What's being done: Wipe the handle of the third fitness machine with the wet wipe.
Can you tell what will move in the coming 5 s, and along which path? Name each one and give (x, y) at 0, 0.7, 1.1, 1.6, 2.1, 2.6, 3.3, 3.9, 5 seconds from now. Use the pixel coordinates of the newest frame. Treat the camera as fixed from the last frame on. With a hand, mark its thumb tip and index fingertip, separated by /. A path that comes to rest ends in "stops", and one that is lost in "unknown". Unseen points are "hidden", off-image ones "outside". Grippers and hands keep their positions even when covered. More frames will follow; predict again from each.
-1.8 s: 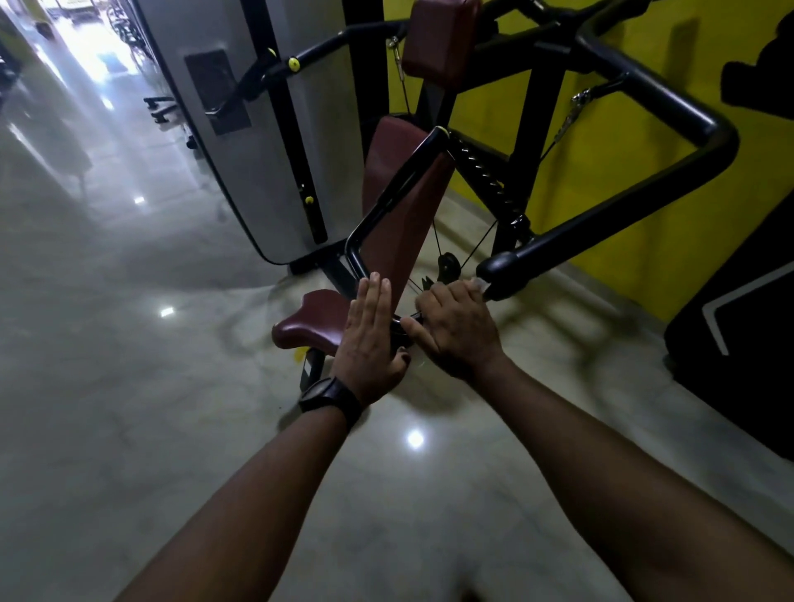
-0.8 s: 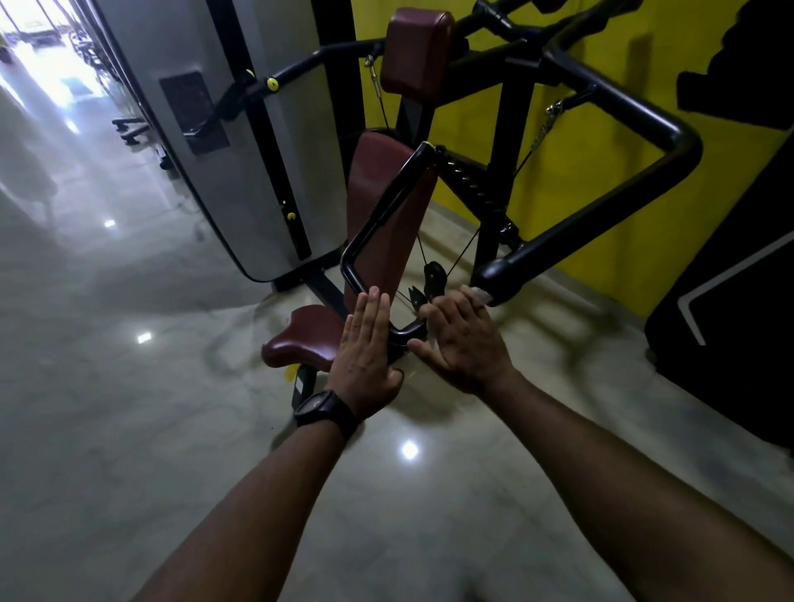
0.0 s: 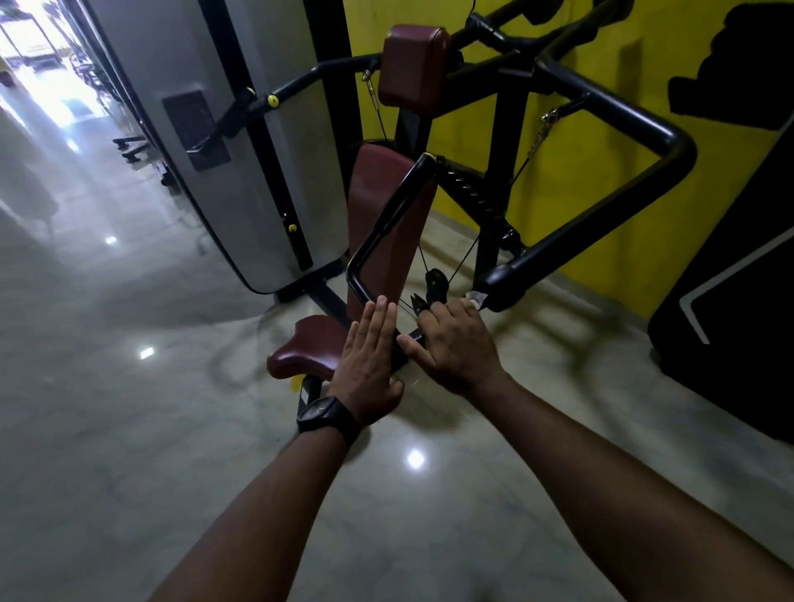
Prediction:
white wet wipe: (474, 300) (455, 306) (445, 321) (442, 326) (450, 322) (419, 332) (398, 330) stops
left hand: (398, 375)/(388, 305) (390, 376)/(387, 305) (391, 376)/(386, 305) (382, 367)/(380, 302) (369, 351)/(376, 292) (353, 345)/(376, 293) (356, 337)/(377, 288) (353, 331)/(372, 277) (335, 310)/(368, 273)
right hand: (405, 334)/(429, 331) (390, 341)/(414, 337) (395, 367)/(412, 331) (385, 365)/(411, 328) (378, 342)/(406, 336) (366, 349)/(403, 320) (380, 337)/(401, 313) (348, 330)/(390, 308) (352, 334)/(391, 309)

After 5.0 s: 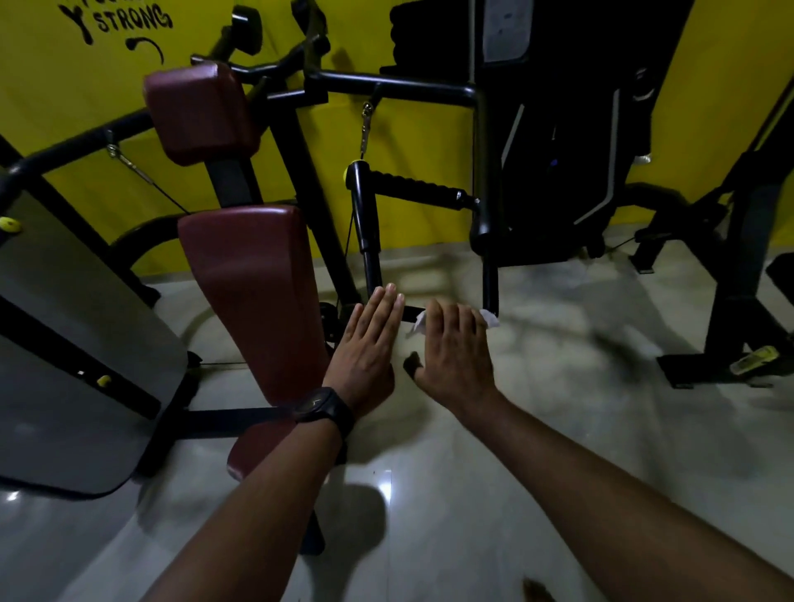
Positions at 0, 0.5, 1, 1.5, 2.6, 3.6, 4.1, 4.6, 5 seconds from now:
white wet wipe: (454, 319) (435, 293) (419, 294) (406, 299) (403, 296) (393, 284) (385, 262) (386, 258) (387, 242)
left hand: (374, 361)/(395, 296) (373, 361)/(396, 295) (368, 357)/(393, 294) (361, 346)/(375, 281) (345, 341)/(368, 277) (344, 302)/(352, 246) (330, 276)/(351, 224) (324, 272)/(357, 220) (326, 270)/(357, 218)
right hand: (417, 363)/(438, 310) (425, 322)/(430, 309) (403, 325)/(420, 300) (398, 320)/(416, 297) (382, 332)/(409, 302) (357, 310)/(391, 288) (344, 280)/(384, 269) (342, 282)/(385, 260) (371, 260)/(386, 242)

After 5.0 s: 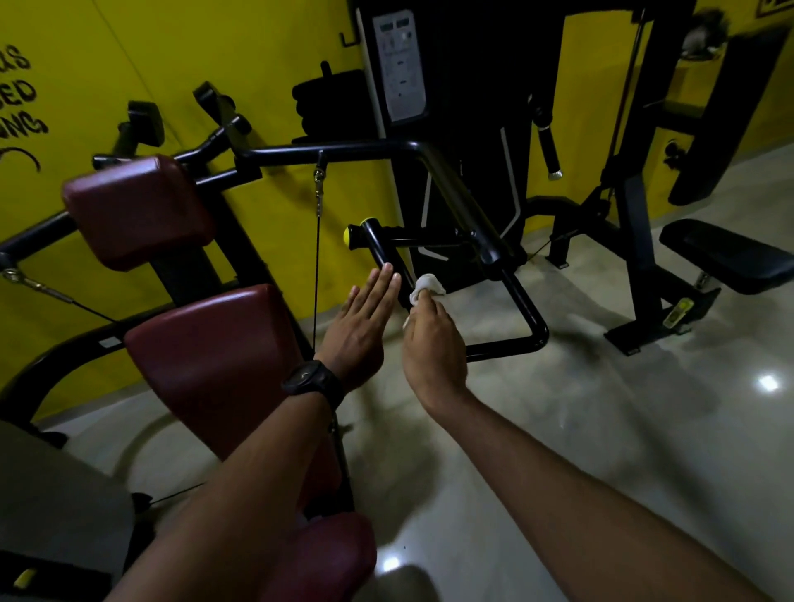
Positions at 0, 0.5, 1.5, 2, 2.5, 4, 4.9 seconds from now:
white wet wipe: (426, 289) (408, 268) (391, 225) (389, 225) (387, 231) (400, 234) (388, 235)
left hand: (360, 336)/(389, 273) (348, 305)/(372, 243) (339, 277)/(366, 230) (330, 272)/(365, 226) (333, 271)/(366, 225) (335, 275)/(365, 224) (355, 286)/(367, 218)
right hand: (416, 312)/(421, 290) (402, 281)/(405, 267) (378, 256)/(386, 230) (383, 257)/(395, 235) (383, 278)/(395, 240) (382, 271)/(397, 246) (372, 244)/(394, 229)

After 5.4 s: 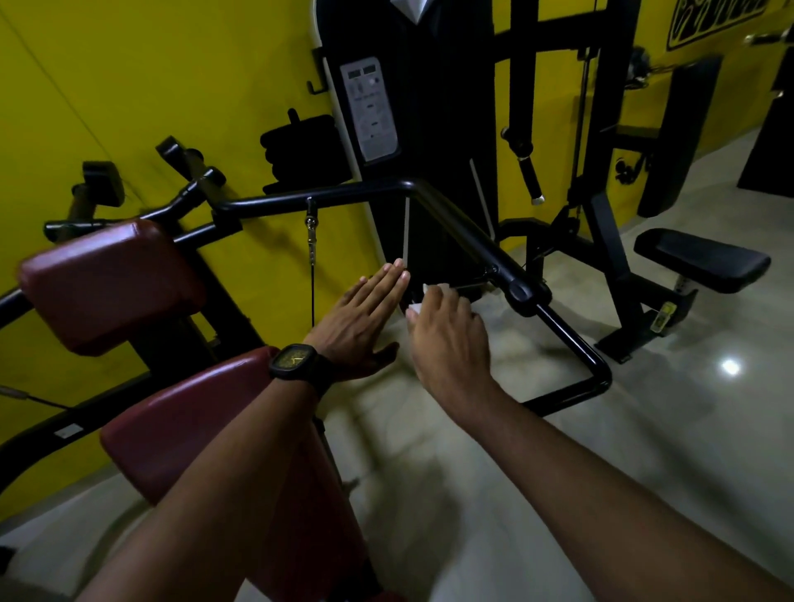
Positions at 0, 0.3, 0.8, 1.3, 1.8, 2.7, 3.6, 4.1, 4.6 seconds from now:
white wet wipe: (428, 294) (431, 303) (438, 320) (430, 285) (416, 281) (454, 303) (438, 288) (430, 291) (430, 244)
left hand: (397, 347)/(401, 271) (391, 350)/(400, 272) (389, 352)/(399, 273) (379, 342)/(399, 272) (370, 335)/(397, 268) (412, 319)/(404, 271) (406, 323)/(403, 274) (400, 323)/(401, 274) (381, 307)/(386, 259)
right hand: (412, 312)/(435, 292) (423, 309)/(440, 300) (434, 326)/(456, 313) (410, 300)/(426, 287) (404, 281)/(414, 284) (432, 342)/(452, 323) (415, 305)/(430, 293) (435, 288)/(424, 279) (440, 262)/(431, 244)

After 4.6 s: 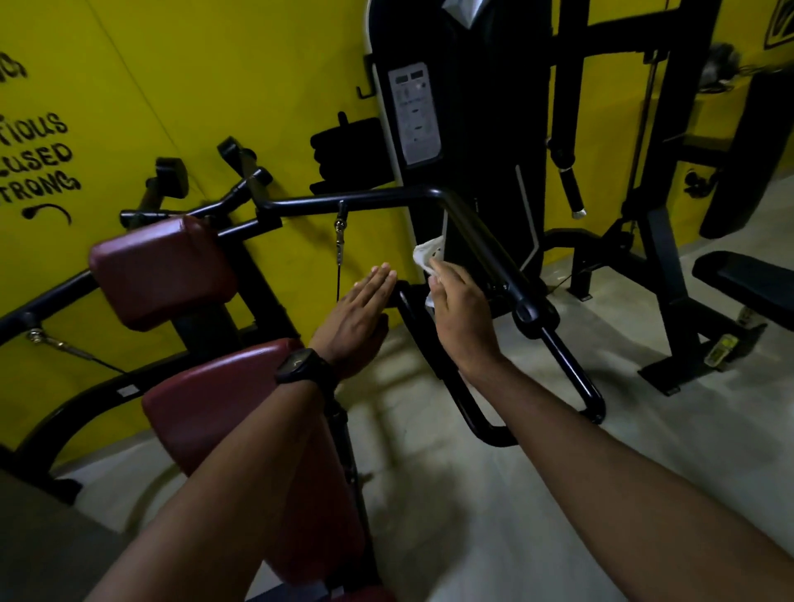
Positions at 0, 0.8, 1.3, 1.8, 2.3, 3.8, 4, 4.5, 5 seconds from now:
white wet wipe: (429, 258) (395, 276) (411, 283) (407, 287) (398, 279) (412, 291) (421, 285) (434, 291) (439, 289)
left hand: (381, 314)/(388, 269) (386, 307)/(381, 275) (379, 305)/(377, 276) (379, 311)/(375, 280) (379, 303)/(379, 269) (378, 308)/(377, 272) (379, 306)/(376, 272) (388, 298)/(379, 272) (387, 297)/(379, 272)
right hand: (436, 277)/(432, 258) (406, 306)/(400, 277) (414, 302)/(409, 283) (403, 287)/(405, 291) (405, 300)/(401, 283) (410, 294)/(408, 286) (415, 302)/(412, 285) (410, 294)/(421, 288) (416, 294)/(425, 286)

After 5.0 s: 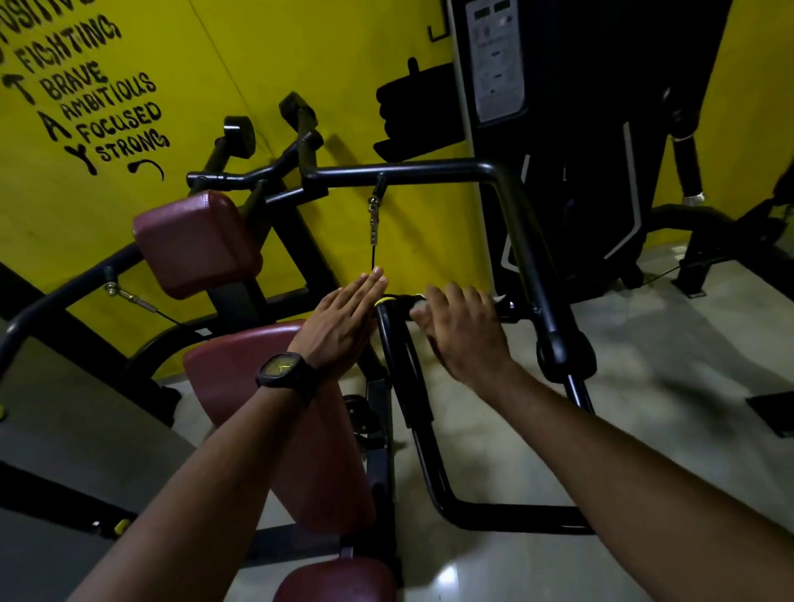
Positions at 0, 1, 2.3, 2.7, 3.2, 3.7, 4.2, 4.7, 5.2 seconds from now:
white wet wipe: (452, 302) (444, 290) (463, 299) (461, 300) (485, 304) (438, 303) (409, 302) (422, 291) (445, 293)
right hand: (419, 307)/(437, 295) (439, 318)/(441, 294) (431, 318)/(458, 302) (436, 296)/(462, 303) (436, 314)/(467, 303) (401, 304)/(436, 307) (400, 298)/(408, 298) (417, 345)/(420, 292) (422, 333)/(447, 294)

